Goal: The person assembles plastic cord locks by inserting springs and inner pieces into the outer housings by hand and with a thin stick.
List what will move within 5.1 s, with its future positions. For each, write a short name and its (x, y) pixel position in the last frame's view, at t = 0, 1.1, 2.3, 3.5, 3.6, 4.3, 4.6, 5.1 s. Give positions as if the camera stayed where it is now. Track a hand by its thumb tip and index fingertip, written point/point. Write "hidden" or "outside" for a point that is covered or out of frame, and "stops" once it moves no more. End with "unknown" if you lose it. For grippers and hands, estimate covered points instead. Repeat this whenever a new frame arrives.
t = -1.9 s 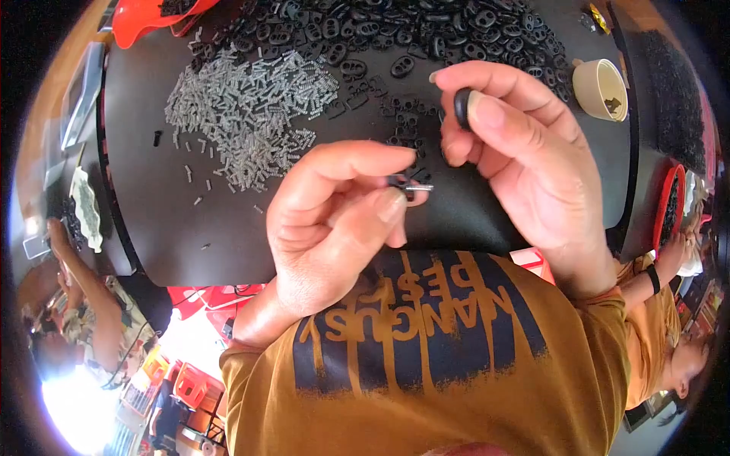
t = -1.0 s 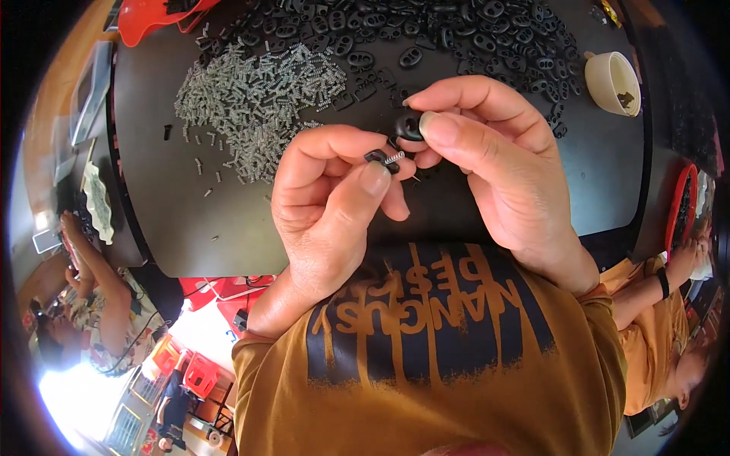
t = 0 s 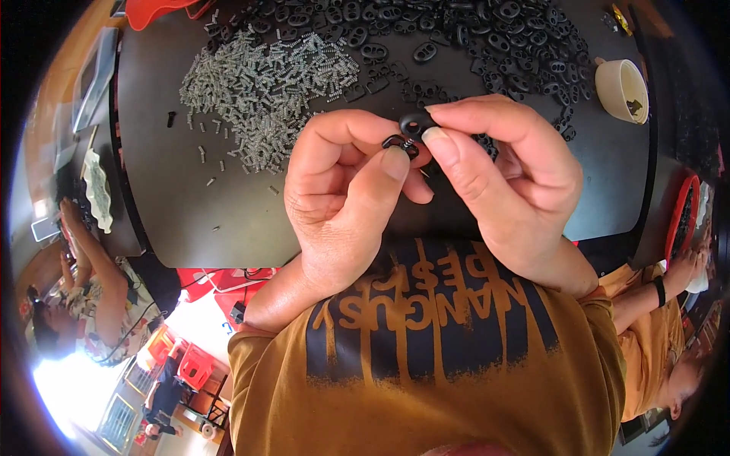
black oval cord lock housing: (416, 124) (412, 134) (407, 131) (405, 148) (407, 135) hidden hidden hidden
black cord lock inner piece: (398, 145) (405, 153) (406, 154) (402, 163) (407, 149) hidden hidden hidden
left hand: (394, 160)/(385, 129) (397, 167)/(386, 97) (393, 174)/(378, 100) (387, 183)/(383, 125) (386, 171)/(382, 114) outside (400, 66)/(408, 53) (413, 92)/(427, 75)
right hand: (445, 149)/(439, 114) (446, 151)/(431, 119) (429, 174)/(411, 108) (424, 179)/(423, 116) (425, 176)/(427, 112) (395, 275)/(387, 258) (393, 292)/(396, 281) (394, 298)/(393, 284)

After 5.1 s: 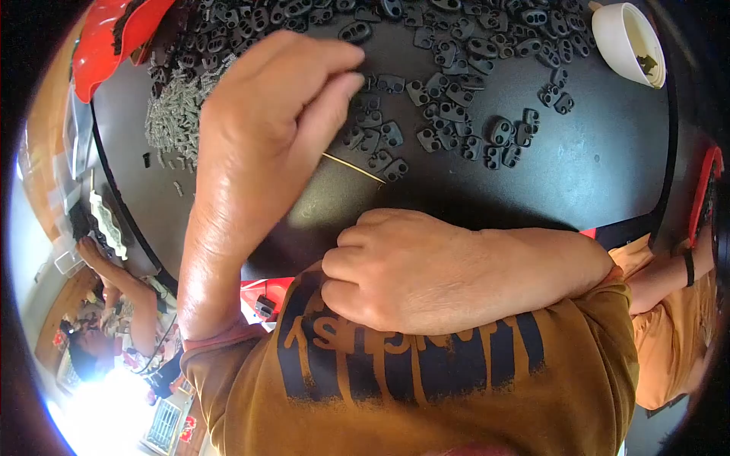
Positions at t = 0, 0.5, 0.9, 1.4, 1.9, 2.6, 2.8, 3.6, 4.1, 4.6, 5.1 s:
black cord lock inner piece: hidden hidden hidden (270, 234) (268, 237) (262, 217) (271, 215) (285, 208) (280, 207) (283, 196) (299, 192)
small metal spring: hidden hidden hidden hidden hidden (275, 215) (276, 214) (281, 213) (285, 211) (289, 201) (299, 185)
left hand: (342, 82)/(351, 57) (373, 148)/(392, 120) (290, 192)/(279, 176) (271, 240)/(254, 230) (270, 239)/(252, 230) (250, 230)/(252, 203) (261, 230)/(259, 192) (286, 223)/(268, 201) (277, 220)/(271, 196) (286, 212)/(278, 188) (303, 207)/(295, 186)
right hand: (370, 305)/(367, 290) (361, 300)/(364, 280) (363, 284)/(347, 266) (353, 203)/(330, 195) (323, 165)/(310, 161) (301, 214)/(270, 196) (304, 219)/(273, 193) (312, 214)/(281, 191) (316, 209)/(284, 189) (319, 207)/(293, 184) (319, 200)/(313, 191)

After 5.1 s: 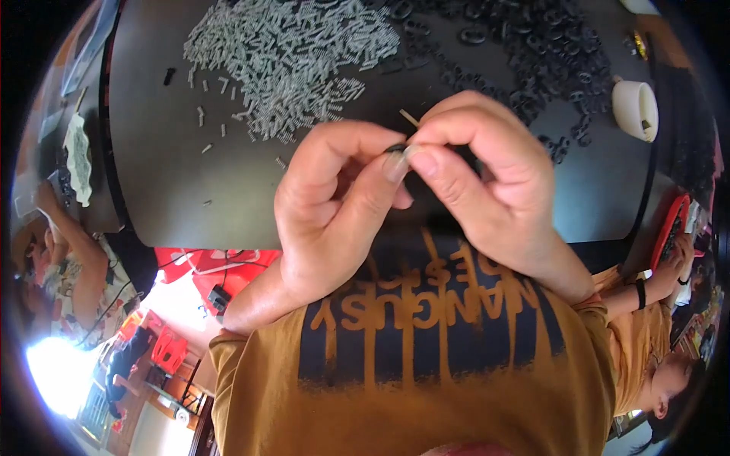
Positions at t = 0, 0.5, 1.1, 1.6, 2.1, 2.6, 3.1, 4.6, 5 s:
black oval cord lock housing: (472, 36) (472, 36) (507, 70) (486, 125) (500, 133) (500, 136) (491, 133) (471, 135) (474, 136)
black cord lock inner piece: (396, 149) (390, 135) (391, 146) (438, 140) (451, 143) stops
small metal spring: (407, 141) (410, 133) (418, 147) (462, 144) (471, 143) (467, 144) (464, 145) hidden hidden
left hand: (396, 165)/(392, 143) (386, 145)/(385, 129) (386, 156)/(384, 135) (431, 155)/(436, 111) (443, 150)/(447, 118) (442, 151)/(444, 118) (438, 149)/(441, 118) (430, 162)/(427, 120) (421, 156)/(443, 147)
right hand: (423, 161)/(419, 151) (494, 64)/(494, 36) (521, 71)/(500, 59) (523, 116)/(481, 89) (535, 159)/(497, 106) (525, 156)/(491, 114) (512, 152)/(483, 96) (496, 149)/(481, 113) (502, 148)/(478, 113)

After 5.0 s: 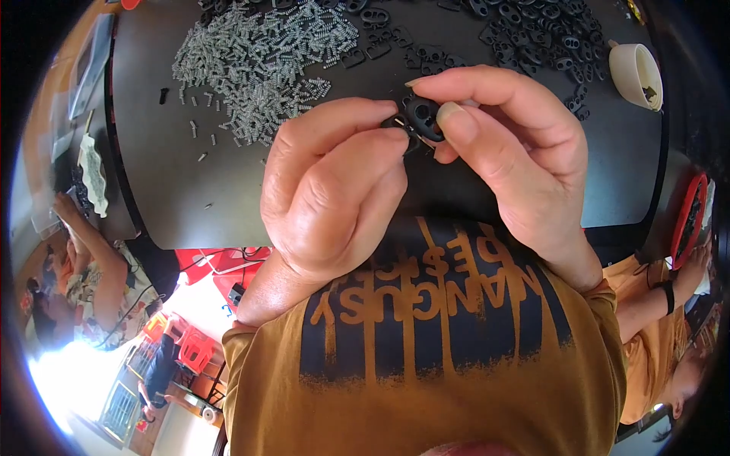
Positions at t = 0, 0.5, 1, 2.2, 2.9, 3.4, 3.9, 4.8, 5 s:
black oval cord lock housing: (423, 116) (431, 110) (429, 104) (394, 104) (400, 100) (391, 107) (391, 111) (393, 118) (401, 121)
black cord lock inner piece: (403, 128) (417, 128) (426, 133) (386, 121) (393, 121) (384, 129) (386, 132) (392, 140) (399, 142)
small metal spring: hidden hidden hidden (396, 105) (402, 100) (392, 108) (390, 112) (393, 118) (401, 121)
left hand: (385, 145)/(390, 133) (397, 147)/(411, 128) (405, 154)/(406, 124) (371, 125)/(367, 83) (388, 149)/(378, 72) (382, 141)/(368, 70) (383, 152)/(367, 69) (384, 155)/(374, 84) (393, 164)/(381, 85)
right hand: (456, 124)/(423, 90) (468, 112)/(434, 80) (463, 110)/(433, 82) (424, 115)/(395, 85) (421, 144)/(393, 75) (409, 150)/(386, 80) (411, 153)/(387, 86) (409, 168)/(377, 97) (415, 172)/(383, 95)

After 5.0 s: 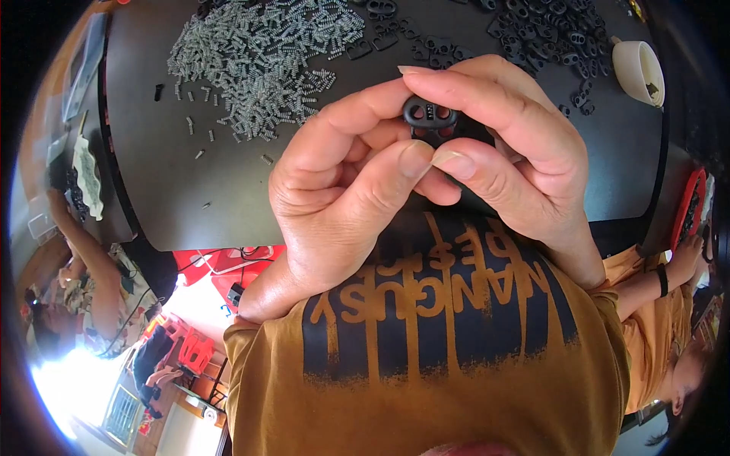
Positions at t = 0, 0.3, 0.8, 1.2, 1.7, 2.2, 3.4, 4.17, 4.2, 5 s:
black oval cord lock housing: (430, 113) (448, 128) (450, 128) (436, 113) (446, 111) (434, 112) (426, 139) (429, 27) outside hidden
black cord lock inner piece: (428, 135) (447, 149) (446, 151) (438, 136) (440, 132) (439, 136) (425, 152) (431, 44) (449, 14) hidden
small metal spring: (430, 113) (449, 128) (451, 128) (436, 114) (447, 112) (434, 113) (426, 139) hidden hidden hidden
left hand: (421, 157)/(408, 76) (437, 176)/(421, 91) (434, 172)/(428, 89) (418, 156)/(407, 71) (431, 162)/(413, 89) (426, 162)/(408, 93) (417, 171)/(410, 115) (404, 49)/(419, 12) (420, 4)/outside (432, 54)/(447, 34)
right hand: (445, 165)/(412, 85) (464, 176)/(430, 95) (467, 168)/(435, 95) (457, 163)/(425, 84) (468, 133)/(438, 85) (461, 160)/(434, 88) (447, 163)/(416, 110) (489, 159)/(509, 62) (489, 156)/(503, 71) (415, 258)/(414, 245)

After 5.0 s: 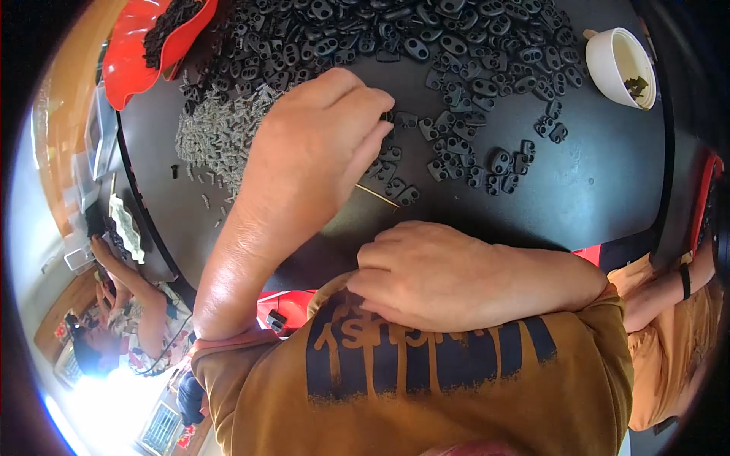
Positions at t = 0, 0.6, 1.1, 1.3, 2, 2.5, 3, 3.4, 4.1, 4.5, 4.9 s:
black cord lock inner piece: hidden (356, 163) hidden hidden hidden hidden (299, 218) (312, 224) (318, 210) (322, 202) (326, 194)
small metal spring: hidden hidden hidden hidden hidden (316, 164) (294, 219) (302, 233) hidden hidden hidden
left hand: (373, 123)/(382, 99) (348, 183)/(339, 170) (334, 231)/(316, 227) (333, 233)/(315, 231) (338, 239)/(320, 236) (338, 236)/(321, 234) (307, 231)/(286, 211) (313, 238)/(299, 229) (323, 207)/(313, 206) (343, 215)/(332, 208) (334, 205)/(314, 182)
right hand: (383, 303)/(385, 291) (380, 292)/(376, 275) (336, 147)/(323, 137) (326, 159)/(311, 151) (327, 155)/(315, 148) (331, 155)/(331, 148) (310, 211)/(299, 208) (319, 229)/(309, 217) (332, 196)/(337, 199) (355, 185)/(360, 190) (357, 183)/(358, 177)

